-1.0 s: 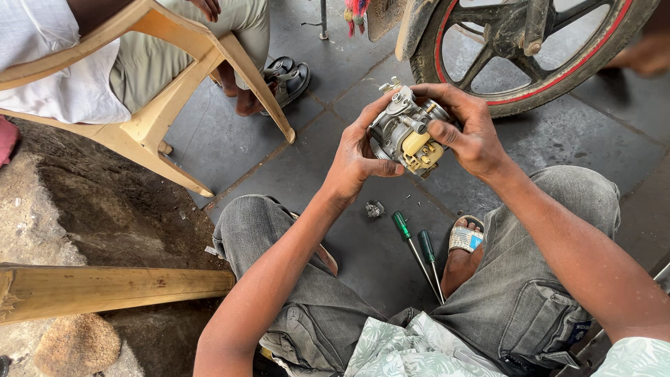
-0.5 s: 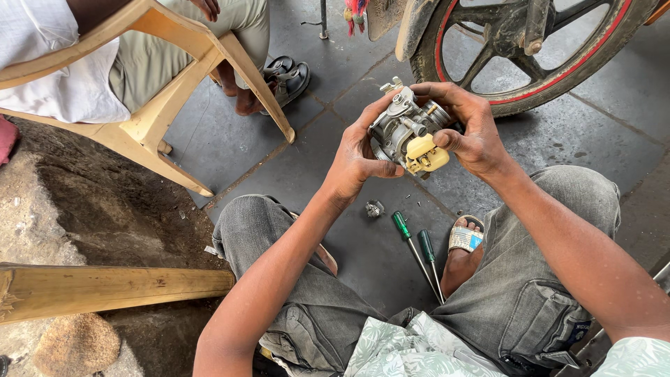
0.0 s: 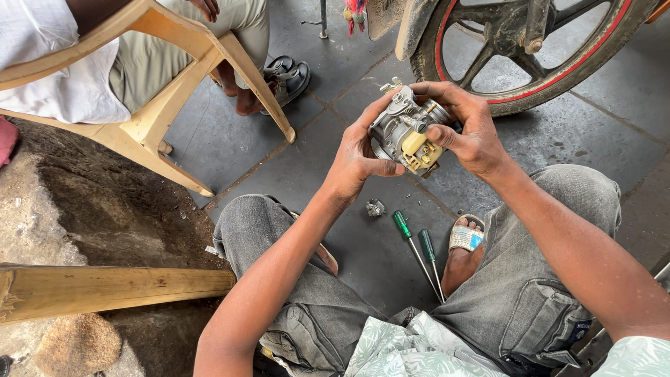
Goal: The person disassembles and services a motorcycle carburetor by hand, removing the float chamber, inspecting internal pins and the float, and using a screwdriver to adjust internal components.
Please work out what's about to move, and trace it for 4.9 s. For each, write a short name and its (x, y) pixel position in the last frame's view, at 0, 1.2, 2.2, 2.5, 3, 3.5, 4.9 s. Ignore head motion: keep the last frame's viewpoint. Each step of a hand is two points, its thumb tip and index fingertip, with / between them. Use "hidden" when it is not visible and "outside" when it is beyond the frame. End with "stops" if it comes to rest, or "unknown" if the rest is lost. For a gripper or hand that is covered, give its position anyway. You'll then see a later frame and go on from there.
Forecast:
metal carburetor with yellow float: (410, 130) (410, 130) (412, 132) (413, 132) (408, 109) (401, 120) (394, 115)
left hand: (396, 176)/(400, 91) (398, 179)/(401, 93) (404, 185)/(403, 93) (403, 181)/(401, 92) (378, 111)/(384, 80) (362, 93)/(396, 127) (359, 90)/(384, 119)
right hand: (433, 133)/(413, 90) (435, 139)/(414, 89) (442, 152)/(417, 89) (444, 154)/(416, 88) (446, 122)/(422, 68) (439, 109)/(430, 97) (414, 117)/(419, 90)

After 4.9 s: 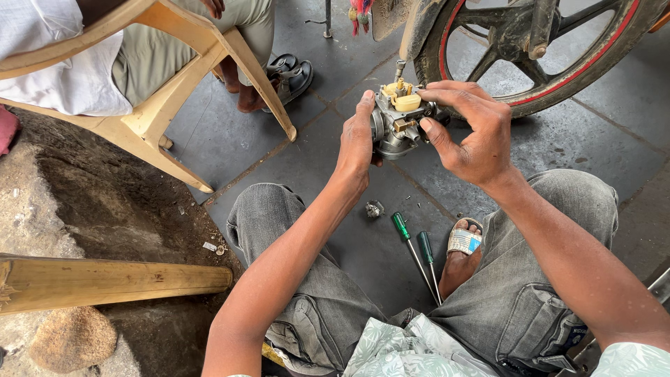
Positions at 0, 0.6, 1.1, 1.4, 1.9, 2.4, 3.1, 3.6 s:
metal carburetor with yellow float: (401, 117) (400, 119) (400, 121) (404, 118) (403, 116) (402, 115) (403, 107) (390, 104)
left hand: (366, 92)/(390, 121) (365, 94)/(388, 122) (366, 97)/(388, 126) (365, 95)/(392, 123) (365, 95)/(391, 119) (363, 95)/(389, 120) (360, 105)/(397, 98) (361, 104)/(370, 83)
right hand: (421, 120)/(427, 93) (419, 129)/(423, 97) (425, 138)/(426, 97) (449, 113)/(449, 69) (430, 124)/(432, 84) (445, 113)/(446, 70) (434, 122)/(424, 72) (457, 83)/(448, 85)

